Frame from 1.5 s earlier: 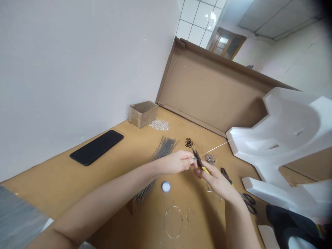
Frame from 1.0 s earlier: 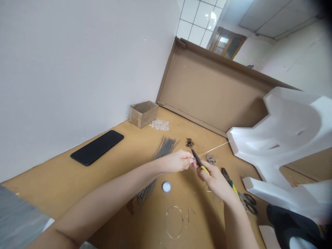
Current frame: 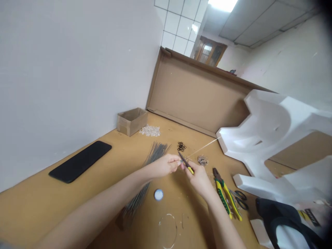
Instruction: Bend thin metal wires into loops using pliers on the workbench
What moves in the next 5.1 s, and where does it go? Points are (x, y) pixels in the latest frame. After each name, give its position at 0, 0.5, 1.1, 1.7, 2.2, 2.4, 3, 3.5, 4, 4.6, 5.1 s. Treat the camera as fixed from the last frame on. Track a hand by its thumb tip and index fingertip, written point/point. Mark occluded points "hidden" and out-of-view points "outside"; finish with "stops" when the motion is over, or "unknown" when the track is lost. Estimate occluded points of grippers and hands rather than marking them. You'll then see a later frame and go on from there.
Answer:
right hand: (186, 168)/(184, 172) (188, 169)/(183, 172) (187, 175)/(185, 175) (185, 168)/(183, 173) (182, 166)/(183, 171) (183, 166)/(183, 172) (183, 167)/(184, 172) (182, 168)/(182, 172) (184, 175)/(181, 176) (185, 173)/(182, 175) (181, 166)/(182, 171)

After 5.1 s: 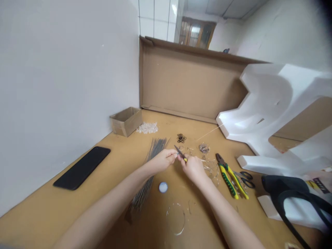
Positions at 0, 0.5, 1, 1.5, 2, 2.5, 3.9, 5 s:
small yellow-handled pliers: (183, 156) (184, 155) (186, 154) (184, 154) (184, 155) (188, 154) (191, 155) (202, 146)
long thin metal wire: (201, 137) (200, 134) hidden hidden hidden hidden hidden (200, 112)
bunch of short wire pieces: hidden hidden hidden hidden hidden (171, 162) (175, 171) (180, 171)
left hand: (180, 154)/(180, 160) (179, 153)/(179, 159) (181, 155)/(184, 159) (179, 155)/(181, 158) (179, 155)/(181, 159) (180, 155)/(181, 158) (186, 163)/(186, 168) (188, 165)/(188, 168)
right hand: (181, 156)/(183, 161) (180, 157)/(180, 161) (186, 157)/(186, 157) (186, 158)/(185, 157) (185, 158)/(184, 159) (190, 159)/(185, 156) (189, 157)/(185, 156) (192, 150)/(192, 151)

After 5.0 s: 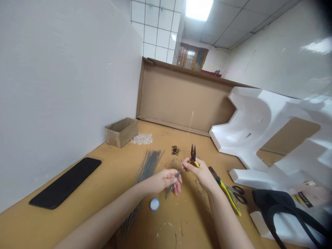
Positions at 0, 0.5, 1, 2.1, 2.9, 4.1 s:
small yellow-handled pliers: (193, 160) (202, 156) (203, 154) (191, 162) (187, 166) (183, 171)
long thin metal wire: (191, 128) (206, 133) (202, 134) (198, 140) hidden (187, 132)
bunch of short wire pieces: (172, 185) (172, 182) hidden (128, 167) stops
left hand: (180, 180)/(181, 183) (178, 181)/(179, 185) (134, 157)/(135, 160) (178, 169)/(177, 174) (177, 169)/(176, 174) (169, 157)/(171, 160)
right hand: (185, 163)/(184, 165) (191, 158)/(192, 156) (192, 156)/(193, 155) (180, 163)/(181, 164) (180, 166)/(178, 168) (181, 173)/(180, 179)

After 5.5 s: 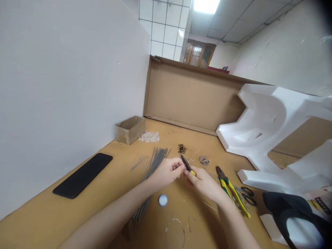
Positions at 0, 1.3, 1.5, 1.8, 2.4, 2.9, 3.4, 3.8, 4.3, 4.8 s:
long thin metal wire: hidden (210, 156) (204, 157) (199, 159) (206, 158) (195, 161) (202, 143) (198, 150) (192, 159) (191, 159)
right hand: (186, 171)/(186, 178) (184, 172)/(181, 174) (184, 171)/(181, 171) (184, 170)/(181, 173) (184, 168)/(186, 172) (183, 172)/(184, 174) (185, 174)/(186, 179) (185, 175)/(182, 177) stops

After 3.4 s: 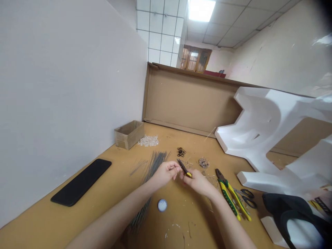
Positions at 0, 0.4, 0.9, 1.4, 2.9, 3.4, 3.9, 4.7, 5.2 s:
long thin metal wire: (199, 146) (195, 153) (190, 163) (189, 162) (193, 149) (195, 148) (192, 150) (196, 152) (198, 154)
right hand: (183, 178)/(184, 182) (183, 178)/(180, 180) (183, 174)/(181, 179) (182, 175)/(180, 181) (184, 172)/(185, 175) (181, 172)/(181, 180) (182, 174)/(181, 181) (182, 175)/(182, 182) (181, 171)/(182, 176)

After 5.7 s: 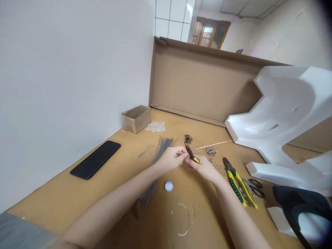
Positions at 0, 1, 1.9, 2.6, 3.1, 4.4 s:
long thin metal wire: (209, 145) hidden (196, 146) (203, 142) (200, 143) (204, 136)

